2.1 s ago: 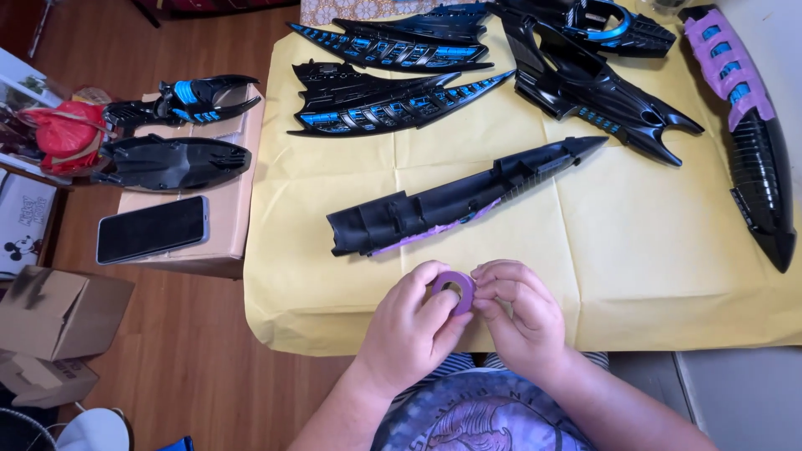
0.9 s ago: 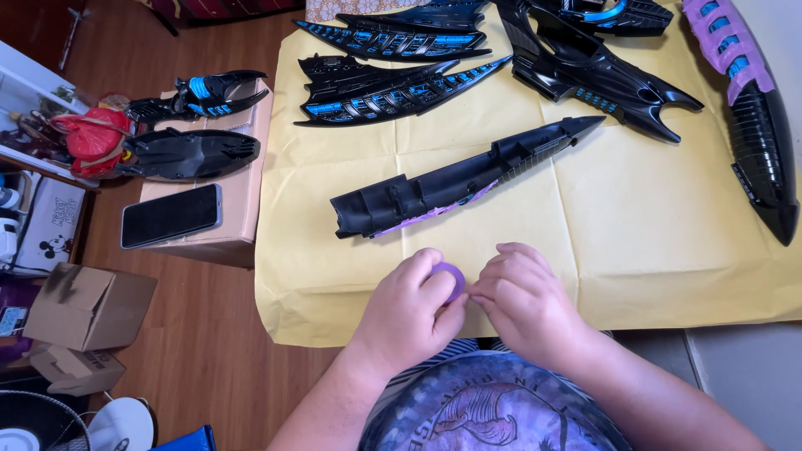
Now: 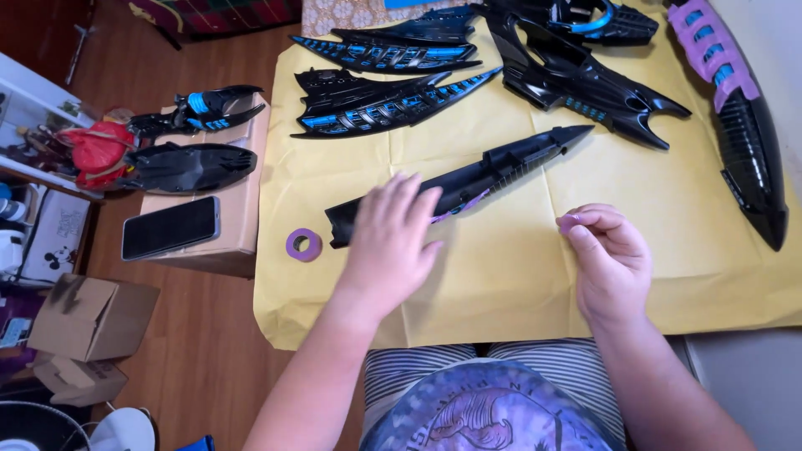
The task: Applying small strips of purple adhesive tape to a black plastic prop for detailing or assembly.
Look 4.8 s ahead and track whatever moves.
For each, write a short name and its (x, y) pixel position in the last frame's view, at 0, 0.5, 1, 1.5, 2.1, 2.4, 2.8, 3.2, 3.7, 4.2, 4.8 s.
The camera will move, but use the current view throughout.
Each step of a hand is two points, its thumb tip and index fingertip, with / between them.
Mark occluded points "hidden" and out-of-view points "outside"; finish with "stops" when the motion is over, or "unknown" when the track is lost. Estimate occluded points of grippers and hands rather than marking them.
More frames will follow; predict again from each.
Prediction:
long black pointed prop with purple tape: (459, 188) (467, 164) (470, 173) (472, 153) (515, 218) (507, 219) (502, 225) (501, 223) (500, 225) (505, 225) (502, 234)
small purple tape strip: (568, 223) (561, 224) (535, 247) (669, 261) (648, 252) (620, 243) (599, 230) (586, 226) (582, 226) (590, 224) (592, 235)
left hand: (432, 242)/(433, 191) (441, 209)/(444, 163) (472, 248)/(470, 184) (591, 220)/(554, 154) (656, 223)/(600, 178) (643, 215)/(591, 178) (641, 219)/(591, 180) (625, 210)/(580, 182) (635, 213)/(589, 185) (633, 220)/(584, 190) (632, 234)/(583, 197)
right hand: (573, 228)/(577, 221) (563, 227)/(572, 215) (538, 249)/(546, 240) (683, 264)/(700, 252) (662, 254)/(667, 250) (637, 239)/(639, 240) (618, 226)/(620, 229) (602, 223)/(606, 225) (589, 220)/(603, 222) (595, 214)/(624, 187) (604, 198)/(615, 185)

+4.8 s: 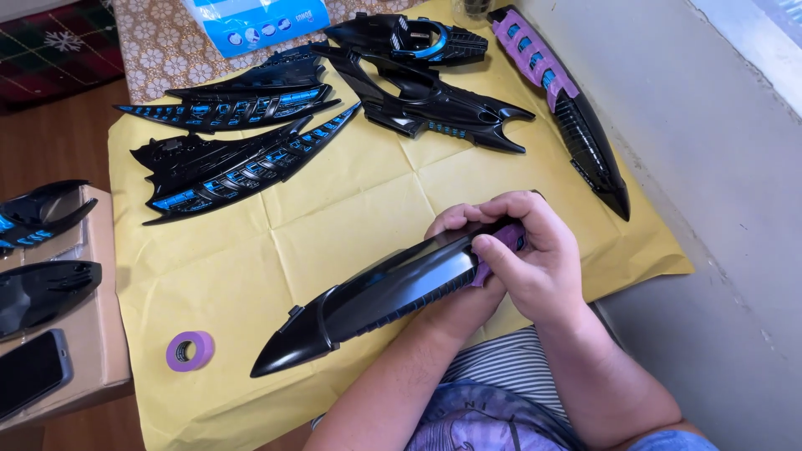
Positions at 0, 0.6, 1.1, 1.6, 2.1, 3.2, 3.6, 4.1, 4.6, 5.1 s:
long black pointed prop with purple tape: (403, 281) (400, 272) (395, 260) (399, 246) (394, 253) (403, 227) (389, 207) (387, 222) (394, 211) (382, 220)
small purple tape strip: (482, 266) (480, 257) (471, 254) (464, 245) (466, 247) hidden hidden hidden hidden hidden
left hand: (517, 252)/(467, 225) (492, 257)/(458, 232) (509, 252)/(451, 215) (514, 243)/(457, 218) (523, 239)/(465, 219) (514, 237)/(472, 210) (475, 241)/(429, 205) (425, 245)/(421, 217) (398, 231)/(424, 228) (425, 259)/(418, 218)
right hand: (483, 227)/(488, 213) (468, 269)/(475, 249) (476, 247)/(475, 232) (452, 251)/(459, 221) (464, 242)/(462, 221) (490, 266)/(521, 209) (495, 284)/(505, 230) (489, 295)/(500, 245) (498, 291)/(500, 251) (523, 273)/(485, 263)

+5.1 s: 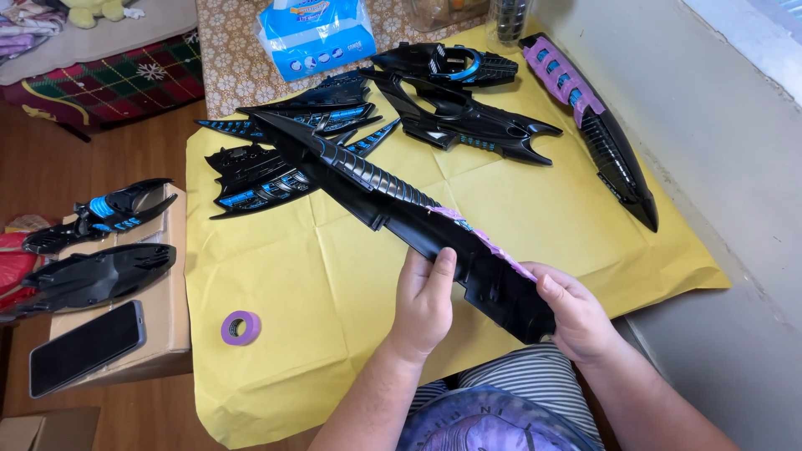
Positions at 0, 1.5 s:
long black pointed prop with purple tape: (411, 219) (394, 270)
left hand: (448, 253)/(443, 218) (325, 315)/(370, 273)
right hand: (541, 273)/(506, 264) (486, 256)/(506, 206)

